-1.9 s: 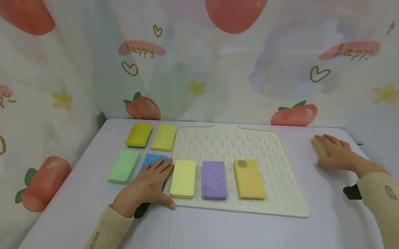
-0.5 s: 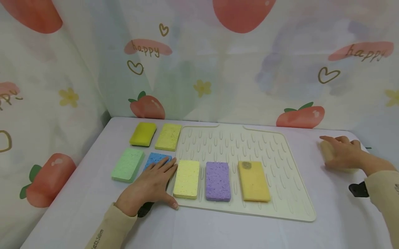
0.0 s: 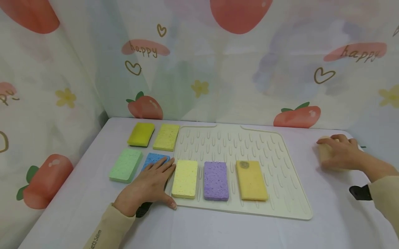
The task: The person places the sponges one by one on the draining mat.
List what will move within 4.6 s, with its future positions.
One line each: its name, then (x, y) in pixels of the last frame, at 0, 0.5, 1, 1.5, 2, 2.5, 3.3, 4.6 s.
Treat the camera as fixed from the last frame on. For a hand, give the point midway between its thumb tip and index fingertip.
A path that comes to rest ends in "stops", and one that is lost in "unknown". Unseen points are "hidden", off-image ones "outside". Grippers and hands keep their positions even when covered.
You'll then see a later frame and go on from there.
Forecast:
beige sponge: (328, 152) (324, 153) (321, 155) (315, 156) (310, 160) (299, 167) (284, 179) (286, 184)
right hand: (327, 154) (325, 155) (319, 155) (313, 157) (310, 158) (301, 164) (284, 176) (293, 159)

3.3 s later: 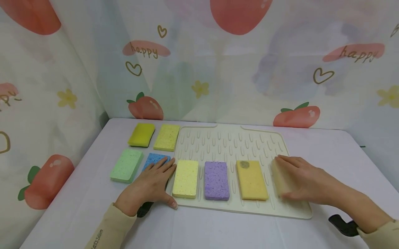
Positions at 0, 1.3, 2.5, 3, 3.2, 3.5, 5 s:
right hand: (284, 176) (293, 159) (295, 159) (295, 159) stops

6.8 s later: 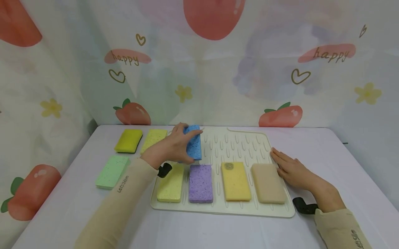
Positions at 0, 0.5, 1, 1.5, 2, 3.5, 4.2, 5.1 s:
blue sponge: (192, 142) (212, 143) (230, 144) (245, 142) (257, 143) (256, 148) stops
left hand: (206, 146) (226, 145) (244, 145) (257, 143) (269, 145) (259, 134) (222, 139) (178, 150)

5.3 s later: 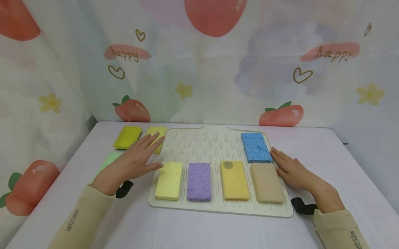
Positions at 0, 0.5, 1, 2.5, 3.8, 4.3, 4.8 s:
mint green sponge: (110, 166) (110, 166) (110, 166) (120, 171) (139, 158) (153, 150) (168, 145)
left hand: (170, 151) (151, 157) (137, 165) (138, 171) (152, 160) (166, 150) (182, 146)

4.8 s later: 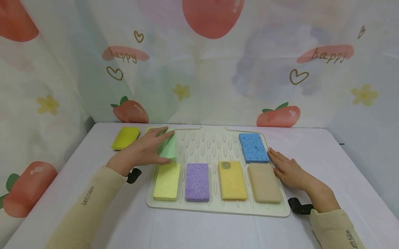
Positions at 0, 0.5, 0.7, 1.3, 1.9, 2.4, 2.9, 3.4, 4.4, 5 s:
mint green sponge: (166, 145) (183, 144) (190, 144) (207, 143) (220, 144) (231, 144) stops
left hand: (180, 146) (197, 145) (203, 146) (220, 143) unknown

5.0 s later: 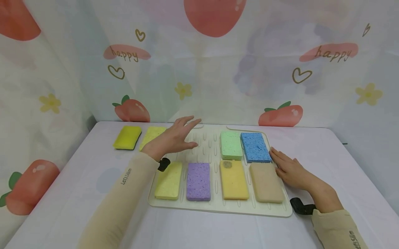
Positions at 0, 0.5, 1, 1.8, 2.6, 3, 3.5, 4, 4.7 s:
pale yellow sponge: (152, 138) (152, 138) (152, 138) (152, 138) (154, 139) (154, 139) (155, 137) (164, 135) (181, 136)
left hand: (206, 132) (183, 135) (162, 136) (154, 136) (167, 138) (167, 136) (169, 136) (179, 134) (197, 135)

